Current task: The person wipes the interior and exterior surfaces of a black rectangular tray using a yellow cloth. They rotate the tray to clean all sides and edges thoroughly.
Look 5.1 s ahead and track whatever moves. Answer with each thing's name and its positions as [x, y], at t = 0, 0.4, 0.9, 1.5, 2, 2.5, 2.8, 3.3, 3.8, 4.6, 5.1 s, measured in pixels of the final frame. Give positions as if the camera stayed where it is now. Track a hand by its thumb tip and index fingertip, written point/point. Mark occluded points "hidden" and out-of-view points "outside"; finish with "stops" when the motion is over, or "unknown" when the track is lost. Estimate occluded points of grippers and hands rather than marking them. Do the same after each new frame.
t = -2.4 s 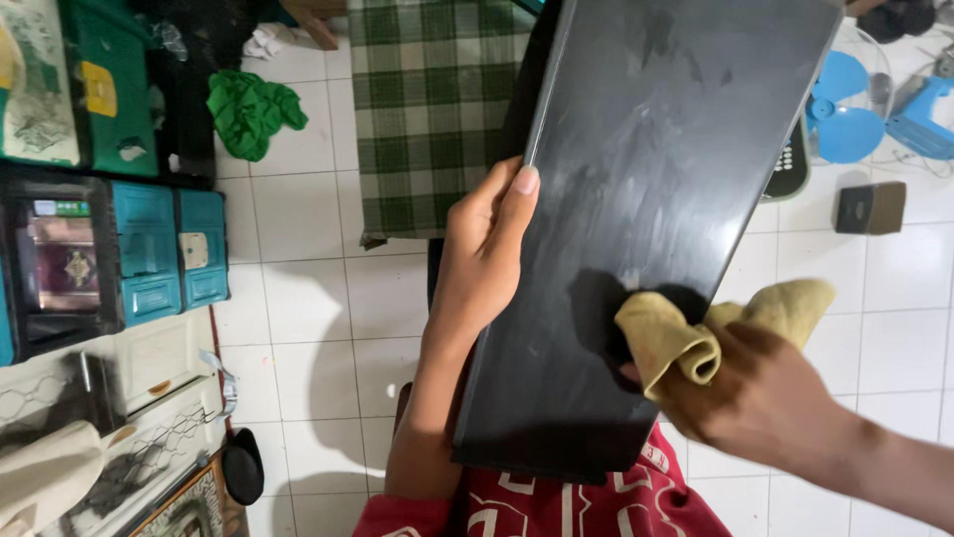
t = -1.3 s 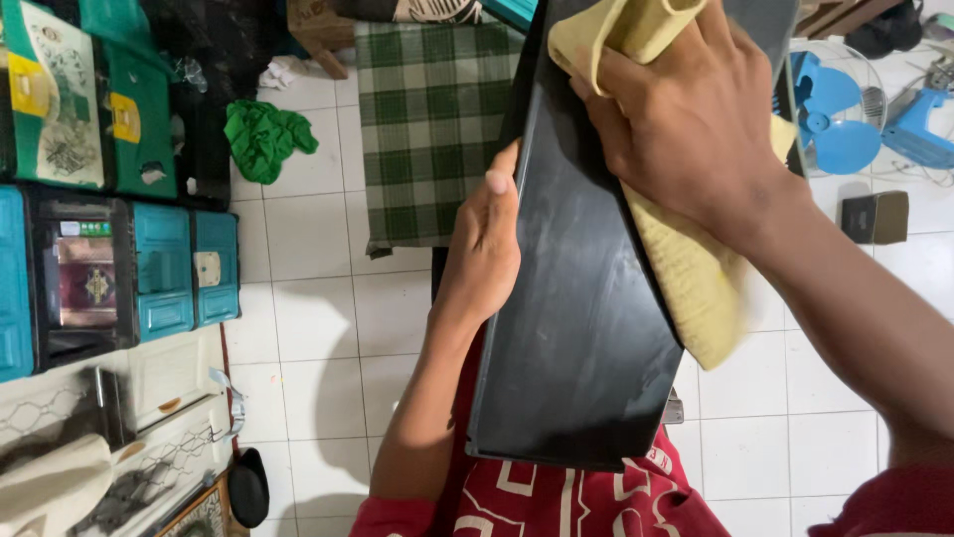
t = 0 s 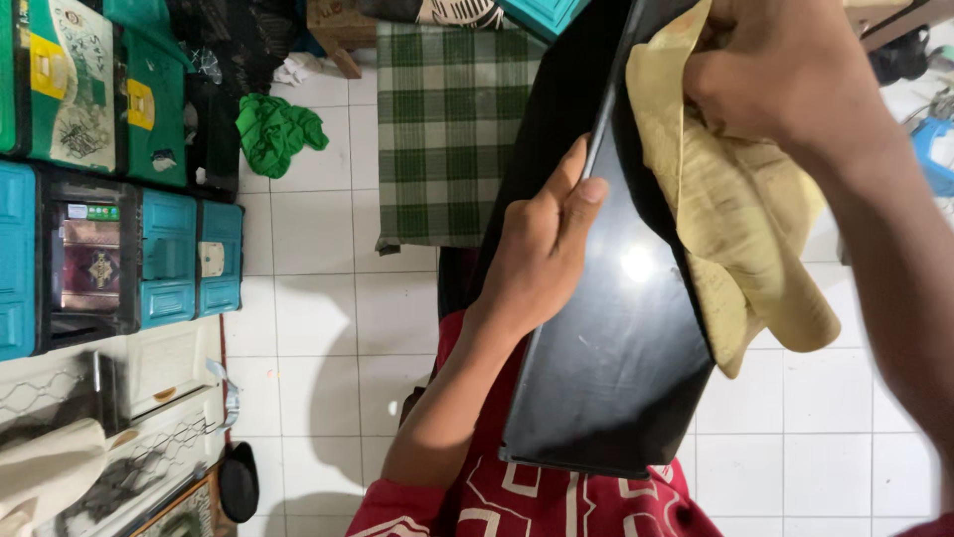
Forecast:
black rectangular plastic tray: [641, 224] [652, 221] [675, 235] [673, 230] [657, 218] [620, 220] [612, 206] [622, 208] [609, 223] [615, 220] [624, 228]
yellow cloth: [715, 201] [689, 236] [740, 302] [685, 387] [716, 363] [609, 394] [559, 362] [584, 363] [683, 372] [753, 373] [683, 184]
left hand: [594, 185]/[580, 143] [576, 187]/[604, 159] [585, 165]/[609, 142] [624, 140]/[617, 108] [611, 116]/[618, 93] [559, 82]/[535, 122] [543, 80]/[517, 125] [558, 89]/[537, 125] [551, 88]/[531, 128] [554, 79]/[537, 118] [562, 80]/[558, 105]
right hand: [703, 72]/[700, 68] [687, 168]/[691, 174] [608, 347]/[610, 335] [555, 448]/[551, 433] [626, 424]/[576, 383] [650, 411]/[611, 389] [570, 388]/[548, 387] [523, 381]/[508, 363] [697, 364]/[700, 329] [750, 411]/[716, 385] [693, 230]/[703, 181]

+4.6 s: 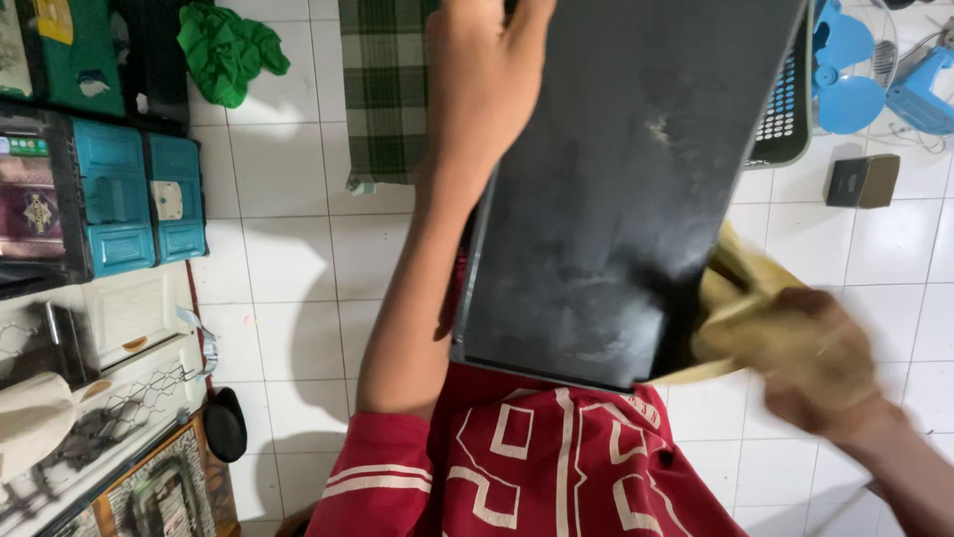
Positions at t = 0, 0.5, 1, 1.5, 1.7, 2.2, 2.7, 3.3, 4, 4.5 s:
black rectangular plastic tray: [619, 149] [627, 160] [622, 142] [626, 156] [632, 152] [645, 156] [658, 145] [660, 145] [636, 148] [651, 158]
yellow cloth: [753, 321] [697, 107] [634, 376] [697, 83] [656, 239] [699, 122] [714, 328] [695, 337] [660, 284] [743, 73]
left hand: outside/[531, 22] outside/[556, 7] outside [565, 16]/outside [555, 28]/outside [576, 17]/outside [579, 31]/outside [572, 26]/outside [538, 41]/[548, 2] [555, 61]/[556, 17]
right hand: [747, 360]/[713, 334] [704, 162]/[722, 102] [631, 429]/[627, 404] [652, 95]/[656, 7] [593, 283]/[568, 222] [662, 114]/[671, 80] [589, 429]/[520, 398] [592, 411]/[541, 383] [654, 335]/[638, 278] [720, 93]/[726, 55]

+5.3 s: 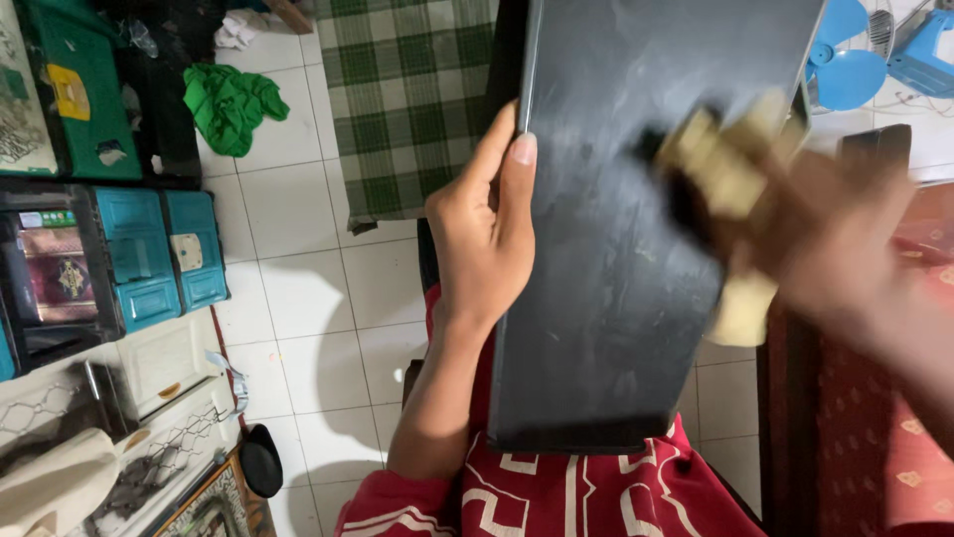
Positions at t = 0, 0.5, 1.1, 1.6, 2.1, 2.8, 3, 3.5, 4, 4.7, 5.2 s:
black rectangular plastic tray: [626, 201] [618, 199] [603, 203] [644, 202] [622, 212] [645, 221] [637, 222] [633, 221] [627, 209] [621, 216] [635, 206]
yellow cloth: [730, 179] [662, 355] [717, 237] [712, 265] [690, 126] [771, 141] [719, 69] [752, 90] [732, 203] [740, 131] [728, 179]
left hand: [527, 149]/[522, 102] [504, 129]/[502, 80] [487, 148]/[487, 106] [540, 159]/[528, 114] [492, 188]/[506, 147] [528, 210]/[537, 156] [522, 202]/[534, 157] [542, 196]/[536, 149] [508, 202]/[523, 161] [522, 230]/[533, 177] [527, 218]/[534, 165]
right hand: [716, 208]/[726, 131] [669, 357]/[667, 317] [715, 267]/[721, 208] [710, 292]/[699, 257] [679, 163]/[684, 111] [743, 15]/outside [678, 100]/[687, 40] [751, 110]/[773, 72] [636, 294]/[618, 246] [660, 41]/outside [621, 234]/[610, 187]

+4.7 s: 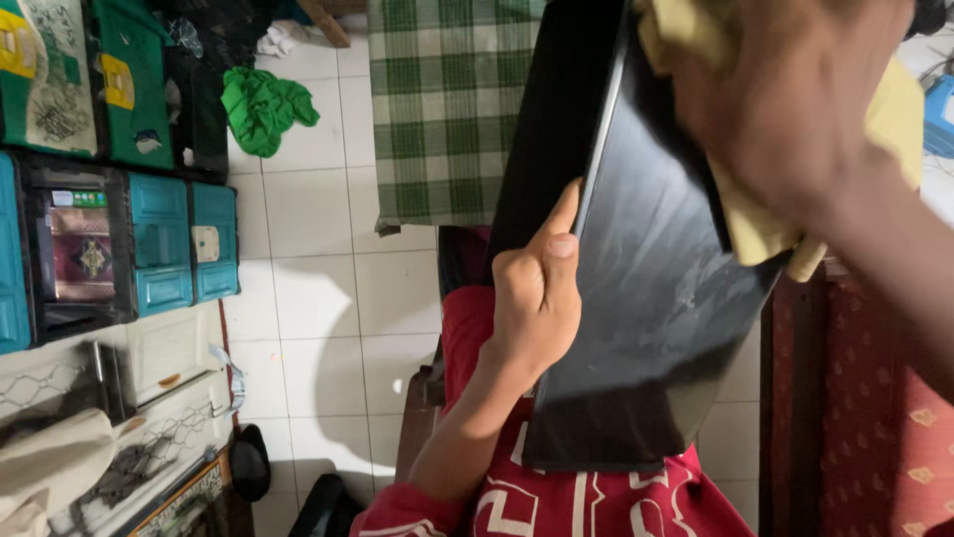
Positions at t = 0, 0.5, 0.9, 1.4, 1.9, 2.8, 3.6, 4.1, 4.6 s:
black rectangular plastic tray: [656, 224] [670, 215] [655, 215] [644, 222] [655, 228] [661, 236] [658, 241] [650, 231] [486, 84]
yellow cloth: [775, 149] [761, 194] [780, 148] [770, 197] [789, 156] [888, 79] [861, 100] [742, 296] [687, 278]
left hand: [560, 232]/[571, 183] [566, 220]/[574, 172] [549, 222]/[554, 181] [519, 223]/[533, 187] [567, 232]/[556, 191] [580, 234]/[574, 193] [564, 237]/[556, 195] [648, 45]/[642, 17] [396, 232]/[397, 255]
right hand: [702, 63]/[719, 13] [652, 242]/[647, 196] outside [599, 291]/[629, 273] outside [834, 145]/[898, 67] [818, 137]/[908, 82] [734, 292]/[736, 311] [680, 263]/[687, 268]

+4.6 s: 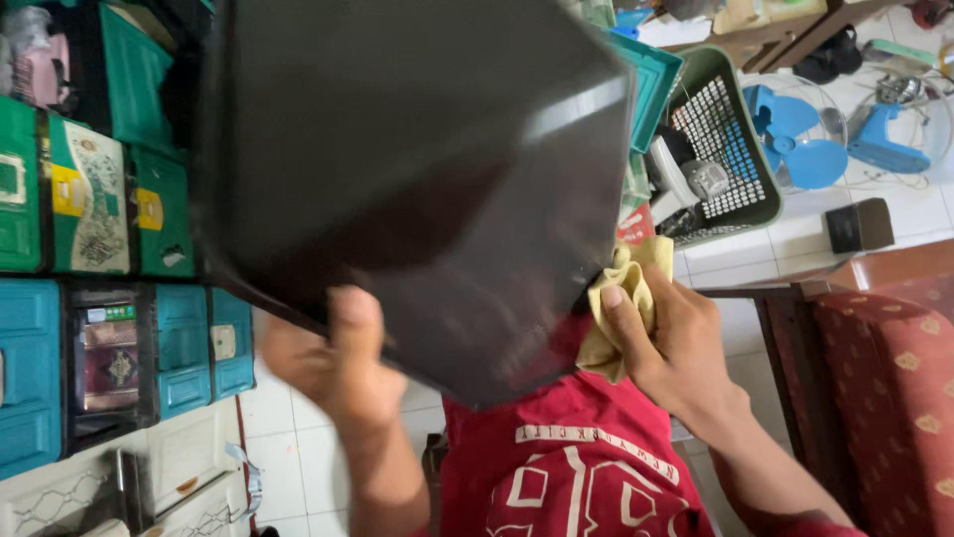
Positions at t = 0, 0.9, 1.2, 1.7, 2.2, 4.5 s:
black rectangular plastic tray: [425, 172] [547, 159] [539, 175] [513, 176] [489, 168] [465, 204]
yellow cloth: [623, 306] [732, 238] [722, 301] [546, 300] [521, 288] [569, 143]
left hand: [359, 289]/[364, 308] [536, 384]/[509, 375] [514, 417]/[491, 364] [381, 421]/[448, 350] [372, 390]/[438, 323] [465, 391]/[420, 284]
right hand: [612, 293]/[624, 297] [763, 278]/[750, 224] [692, 355]/[676, 292] [508, 322]/[499, 299] [487, 289]/[426, 250] [425, 126]/[418, 92]

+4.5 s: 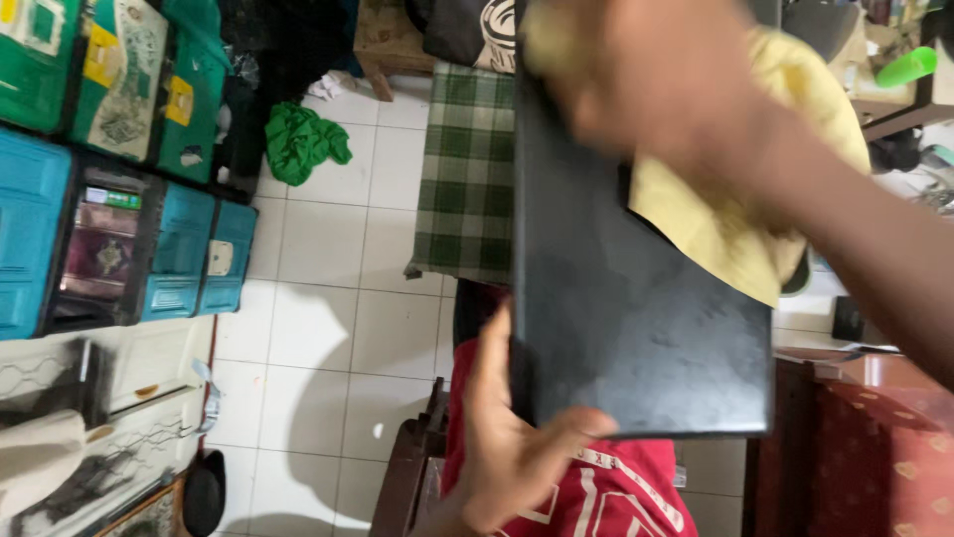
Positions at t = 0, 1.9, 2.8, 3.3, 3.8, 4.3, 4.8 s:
black rectangular plastic tray: [634, 216] [637, 204] [639, 191] [607, 196] [603, 210] [628, 189] [657, 185]
yellow cloth: [738, 179] hidden [787, 187] [703, 100] [724, 159] [750, 235] [724, 257]
left hand: [601, 420]/[534, 281] [503, 337]/[499, 286] [507, 325]/[499, 269] [485, 344]/[474, 292] [484, 339]/[475, 290] [504, 326]/[497, 271] [527, 330]/[517, 271]

